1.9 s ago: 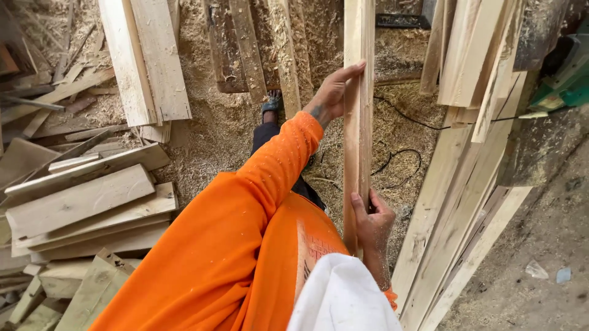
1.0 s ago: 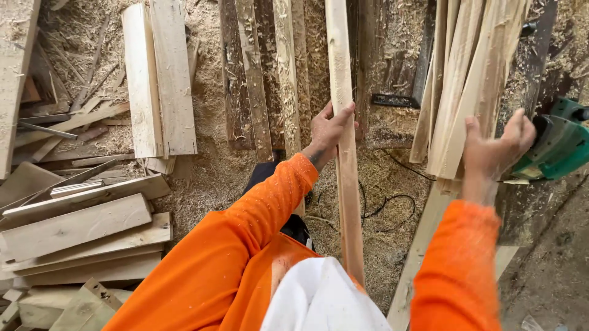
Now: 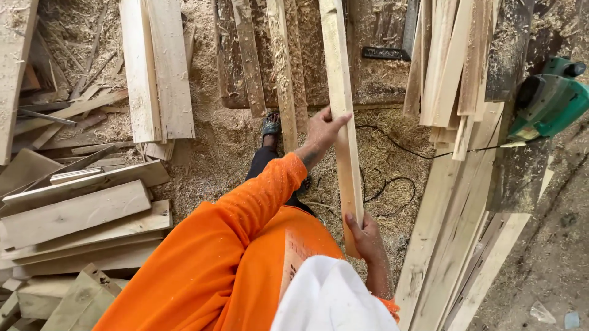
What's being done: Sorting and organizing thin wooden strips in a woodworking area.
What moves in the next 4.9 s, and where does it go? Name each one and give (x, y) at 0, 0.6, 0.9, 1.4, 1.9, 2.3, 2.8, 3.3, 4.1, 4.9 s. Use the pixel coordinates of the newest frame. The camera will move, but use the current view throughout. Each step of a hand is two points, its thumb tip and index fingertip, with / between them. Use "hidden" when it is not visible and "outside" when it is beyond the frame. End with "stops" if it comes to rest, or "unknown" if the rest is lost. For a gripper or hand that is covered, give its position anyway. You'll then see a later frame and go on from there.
long pale wooden strip: (341, 115) (333, 123) (332, 128) (333, 131) (345, 147) (346, 150) (346, 152) (357, 153) (336, 96) (340, 73)
left hand: (348, 117)/(345, 112) (332, 145)/(338, 143) (328, 148)/(335, 149) (316, 152)/(322, 158) (322, 150)/(326, 157) (317, 152)/(322, 155) (315, 153)/(321, 156) (339, 156)/(355, 164) (315, 83)/(348, 86) (324, 78)/(345, 87)
right hand: (348, 213)/(346, 215) (331, 228)/(350, 209) (327, 231)/(346, 210) (332, 230)/(346, 210) (367, 232)/(341, 215) (366, 231)/(338, 215) (366, 232)/(336, 215) (376, 219)/(346, 218) (362, 151)/(319, 172) (376, 155)/(329, 158)

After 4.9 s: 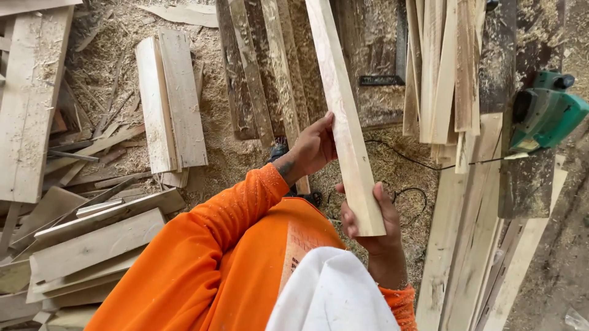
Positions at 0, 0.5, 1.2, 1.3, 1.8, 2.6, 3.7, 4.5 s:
long pale wooden strip: (343, 110) (346, 152) (342, 159) (347, 157) (353, 149) (342, 98) (346, 125) (329, 107)
left hand: (329, 113)/(349, 120) (334, 163)/(352, 170) (327, 172)/(342, 182) (344, 181)/(349, 180) (345, 192)/(355, 199) (253, 207)/(256, 210) (287, 205)/(288, 199) (292, 171)/(295, 166)
right hand: (383, 184)/(339, 189) (385, 242)/(343, 243) (363, 253)/(345, 252) (356, 250)/(357, 247) (352, 262)/(372, 240) (348, 211)/(362, 191) (345, 218)/(358, 199) (448, 114)/(474, 102)

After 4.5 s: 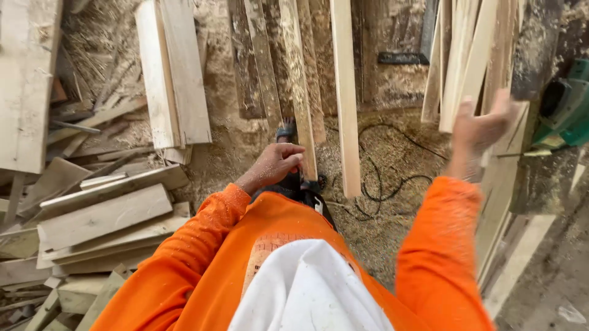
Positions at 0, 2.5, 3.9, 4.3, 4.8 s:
long pale wooden strip: (346, 92) (346, 92) (365, 66) (366, 45) (368, 6)
brownish wooden offcut strip: (500, 55) (477, 63) (516, 8) stops
right hand: (473, 102)/(504, 89) (455, 126)/(474, 124) (355, 158)/(375, 139) (356, 135)/(375, 109) (355, 84)/(373, 49)

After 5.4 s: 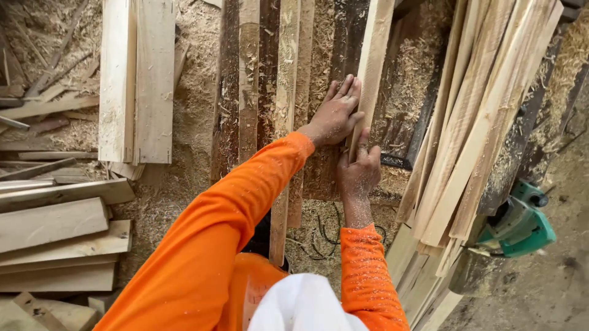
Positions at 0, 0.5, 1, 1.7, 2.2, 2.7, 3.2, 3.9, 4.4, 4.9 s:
long pale wooden strip: (373, 64) (381, 19) outside (402, 285) (378, 213) (348, 158) (362, 139) (365, 108) (369, 84) (372, 63)
left hand: (363, 110)/(357, 79) (371, 68)/(367, 35) (381, 34)/(376, 5) (392, 315)/(422, 312) (389, 203)/(389, 210) (343, 182)/(339, 154) (356, 149)/(354, 124) (365, 94)/(358, 81) (371, 57)/(369, 28) (374, 38)/(376, 27)
right hand: (349, 147)/(373, 123) (357, 111)/(380, 81) (362, 74)/(387, 43) outside/(402, 324) (344, 319)/(367, 312) (324, 266)/(342, 261) (334, 235)/(356, 225) (343, 186)/(364, 173) (346, 155)/(367, 143) (352, 125)/(373, 115)

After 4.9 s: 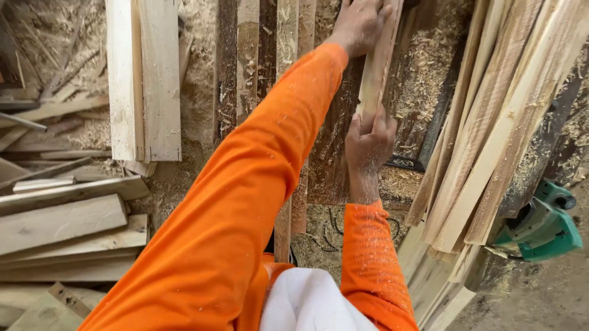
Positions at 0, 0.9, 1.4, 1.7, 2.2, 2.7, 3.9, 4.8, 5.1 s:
long pale wooden strip: (380, 51) (350, 164) (349, 159) (345, 160) (346, 164) (341, 165) (306, 134) stops
yellowish wooden offcut strip: hidden (467, 196) (477, 154) stops
thin weathered wooden strip: (248, 69) (248, 69) (248, 69) (248, 69) (248, 69) (248, 69) (246, 87) (349, 124) (364, 120)
left hand: (382, 22)/(385, 9) (371, 167)/(350, 147) (359, 155)/(347, 157) (356, 153)/(343, 155) (347, 154)/(346, 148) (344, 164)/(327, 168) (245, 104)/(234, 102) (348, 171)/(338, 132) (366, 156)/(364, 127)
right hand: (359, 120)/(381, 109) (406, 304)/(399, 309) (347, 276)/(377, 260) (331, 275)/(353, 258) (336, 272)/(361, 266) (329, 270)/(352, 265) (282, 232)/(317, 210) (327, 274)/(348, 254) (343, 245)/(351, 238)

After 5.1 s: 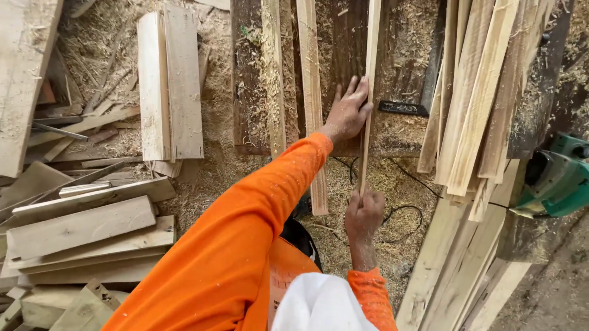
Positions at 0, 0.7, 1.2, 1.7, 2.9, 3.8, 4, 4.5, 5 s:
thin weathered wooden strip: (369, 97) (374, 65) (375, 26) outside (378, 28) (420, 142) (366, 114) (371, 91) (374, 62)
left hand: (369, 102)/(364, 76) (378, 63)/(372, 41) (381, 19)/outside (381, 46)/(372, 17) (374, 101)/(376, 68) (436, 127)/(431, 129) (375, 121)/(362, 108) (375, 100)/(368, 71) (380, 56)/(374, 30)
right hand: (357, 193)/(364, 187) (364, 153)/(369, 147) (367, 112)/(381, 94) (357, 90)/(385, 65) (373, 140)/(376, 142) (391, 256)/(400, 249) (361, 228)/(368, 221) (359, 184)/(369, 179) (367, 143)/(377, 119)

